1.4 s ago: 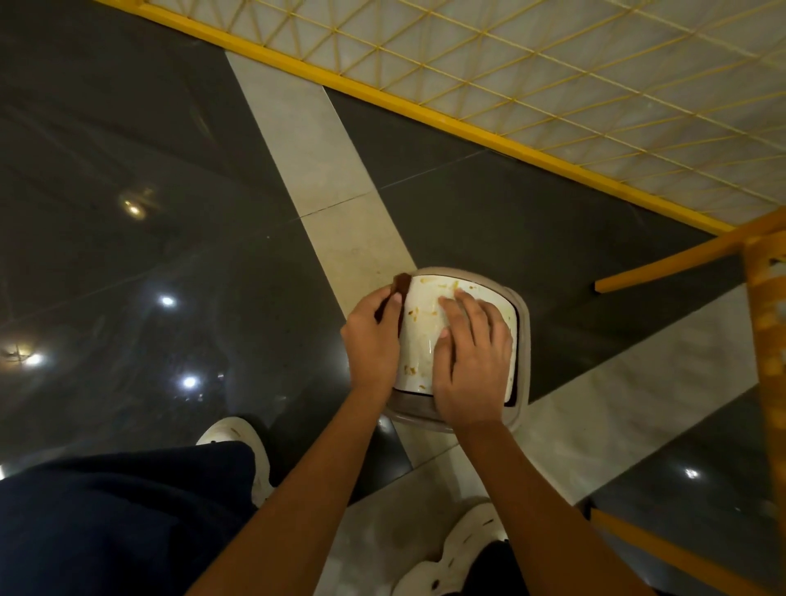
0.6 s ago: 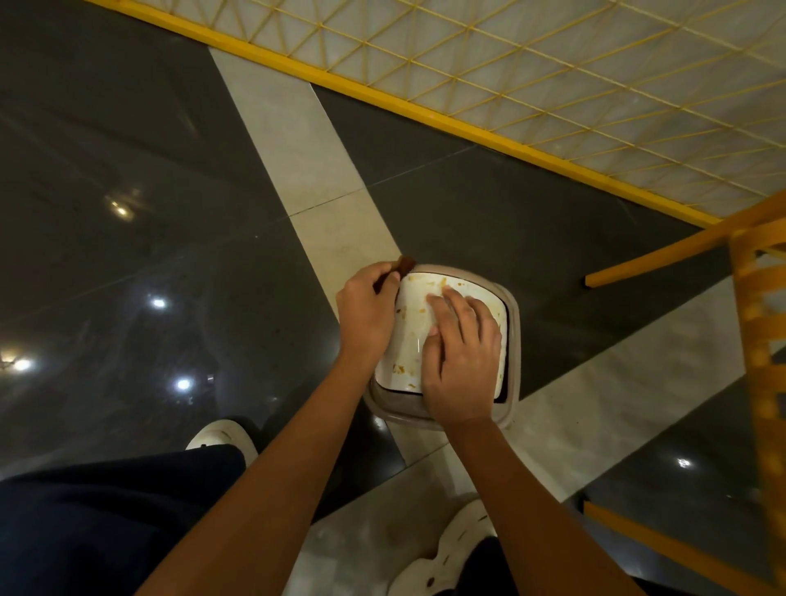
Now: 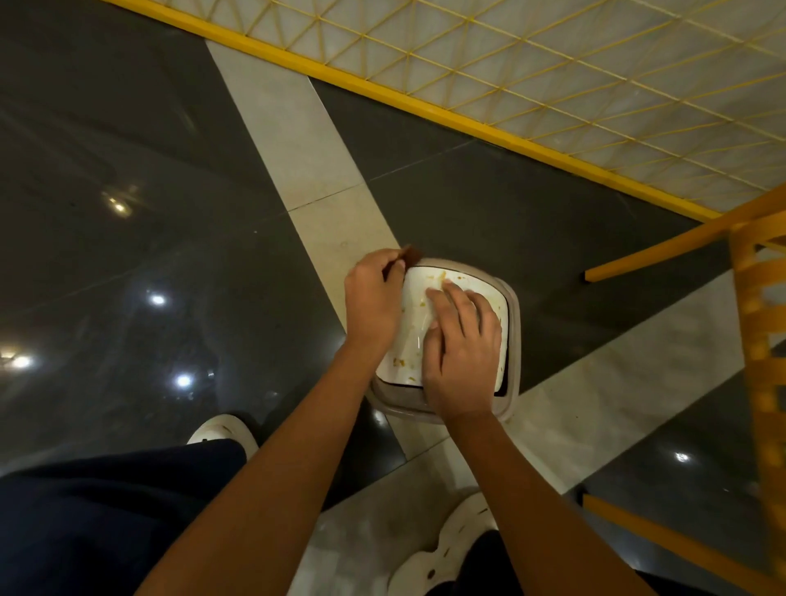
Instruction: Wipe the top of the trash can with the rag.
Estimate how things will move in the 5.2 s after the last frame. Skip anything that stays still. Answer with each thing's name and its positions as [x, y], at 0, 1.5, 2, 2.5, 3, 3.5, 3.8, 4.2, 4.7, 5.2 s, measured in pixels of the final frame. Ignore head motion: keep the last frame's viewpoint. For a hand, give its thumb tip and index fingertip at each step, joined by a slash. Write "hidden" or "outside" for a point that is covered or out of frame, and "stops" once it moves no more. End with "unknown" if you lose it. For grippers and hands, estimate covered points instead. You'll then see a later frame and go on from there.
brown rag: [405, 259] [370, 324] [374, 316] [381, 329] [376, 345] [373, 329] [376, 321] [382, 295] [384, 273] [394, 258]
left hand: [398, 260]/[404, 248] [369, 331]/[369, 324] [372, 321]/[373, 313] [379, 341]/[375, 326] [373, 357]/[369, 344] [371, 339]/[369, 328] [375, 329]/[374, 320] [378, 299]/[381, 291] [379, 276]/[382, 271] [388, 255]/[391, 251]

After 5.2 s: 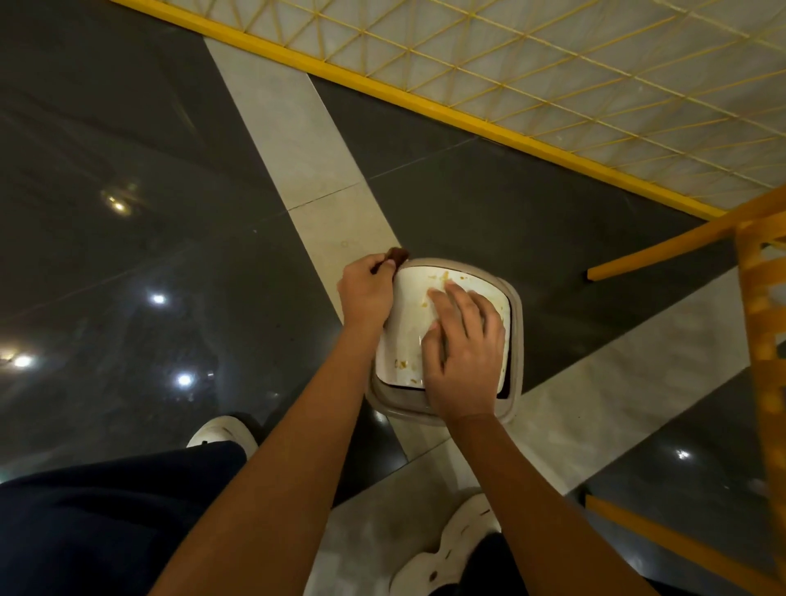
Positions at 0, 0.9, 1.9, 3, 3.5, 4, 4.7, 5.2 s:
brown rag: [394, 258] [397, 277] [370, 330] [371, 322] [401, 250] [410, 264] [388, 297] [396, 328]
left hand: [389, 255]/[392, 251] [388, 281]/[390, 270] [368, 339]/[368, 331] [368, 336]/[371, 325] [395, 247]/[399, 240] [402, 273]/[407, 258] [377, 301]/[386, 297] [391, 342]/[387, 325]

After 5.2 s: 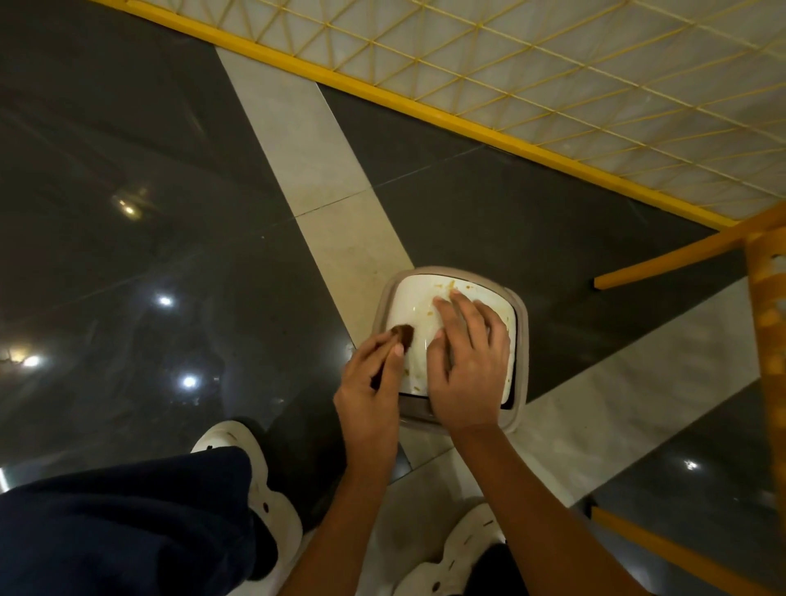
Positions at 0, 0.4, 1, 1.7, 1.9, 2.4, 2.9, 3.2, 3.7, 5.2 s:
brown rag: [402, 337] [405, 358] [391, 341] [388, 340] [404, 360] [392, 339] [392, 320] [392, 302] [419, 296] [407, 356]
left hand: [396, 350]/[393, 333] [399, 374]/[394, 354] [390, 359]/[379, 338] [387, 356]/[377, 339] [407, 385]/[391, 361] [389, 354]/[379, 334] [391, 332]/[385, 318] [391, 309]/[389, 295] [415, 309]/[413, 291] [405, 378]/[401, 359]

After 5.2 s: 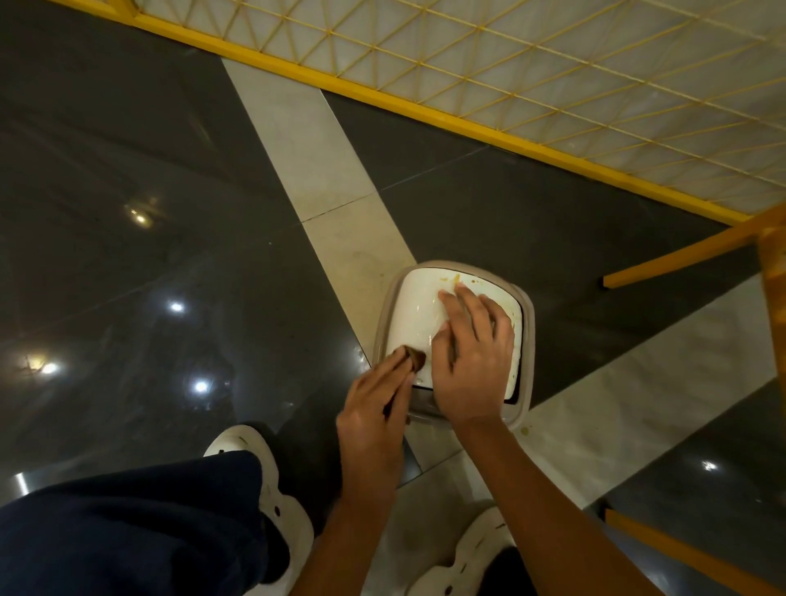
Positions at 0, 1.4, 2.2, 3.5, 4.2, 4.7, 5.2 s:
brown rag: [414, 359] [454, 264] [428, 292] [417, 322] [382, 327] [418, 338] [439, 349]
small trash can with white lid: [454, 344] [454, 344] [454, 344] [441, 391] [431, 391] [452, 409] [454, 421]
left hand: [412, 381]/[408, 362] [442, 268]/[448, 257] [415, 301]/[417, 283] [424, 300]/[430, 290] [386, 363]/[367, 330] [402, 339]/[408, 316] [427, 325]/[439, 316]
right hand: [443, 324]/[446, 294] [443, 317]/[446, 287] [440, 317]/[445, 286] [455, 344]/[485, 320] [382, 322]/[384, 285] [421, 324]/[427, 317] [446, 340]/[444, 318]

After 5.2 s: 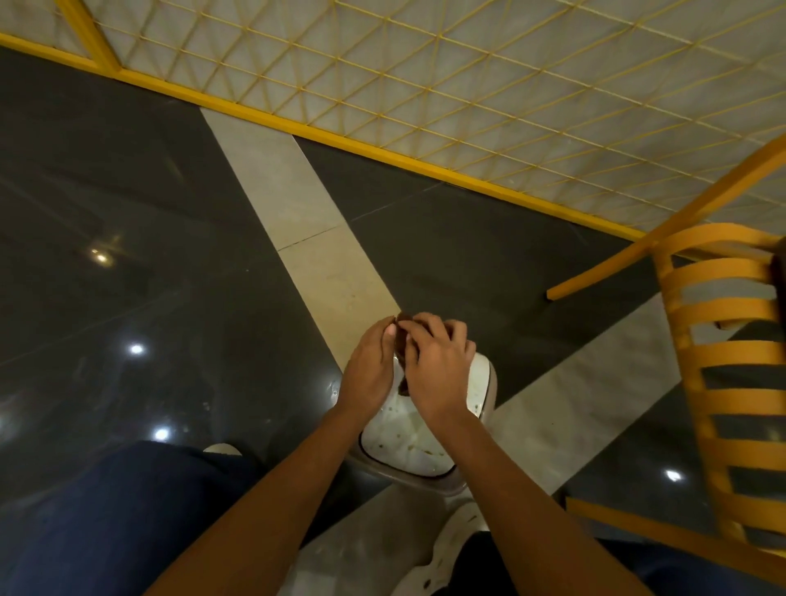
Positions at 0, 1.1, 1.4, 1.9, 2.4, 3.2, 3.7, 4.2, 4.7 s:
brown rag: [403, 344] [413, 341] [431, 342] [465, 350] [457, 347] [473, 345] [470, 358] [457, 363] [460, 355]
small trash can with white lid: [419, 406] [427, 387] stops
left hand: [392, 324]/[403, 318] [380, 319]/[378, 306] stops
right hand: [409, 335]/[406, 319] [401, 350]/[414, 305] [426, 337]/[429, 302] [469, 360]/[469, 327] [466, 380]/[461, 344] [476, 374]/[478, 341] [478, 409]/[478, 362] [461, 416]/[459, 366] [463, 344]/[457, 332]

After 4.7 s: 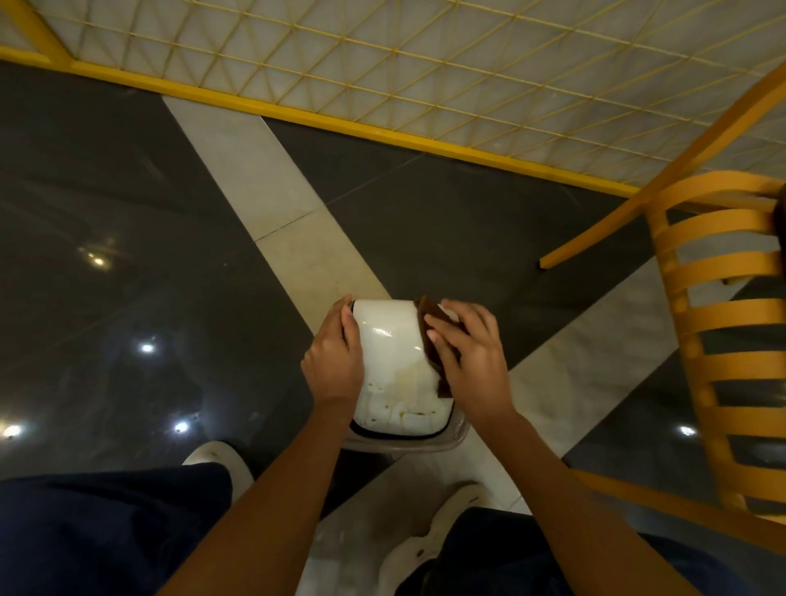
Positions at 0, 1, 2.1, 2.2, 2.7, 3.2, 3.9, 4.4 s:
brown rag: [434, 339] [412, 333] [384, 328] [399, 331] [359, 304] [440, 342] [446, 358] [412, 345]
right hand: [435, 328]/[431, 314] [414, 349]/[412, 316] [391, 378]/[393, 318] [394, 347]/[401, 294] [341, 371]/[354, 325] [452, 334]/[455, 313] [452, 357]/[455, 333] [411, 362]/[409, 331]

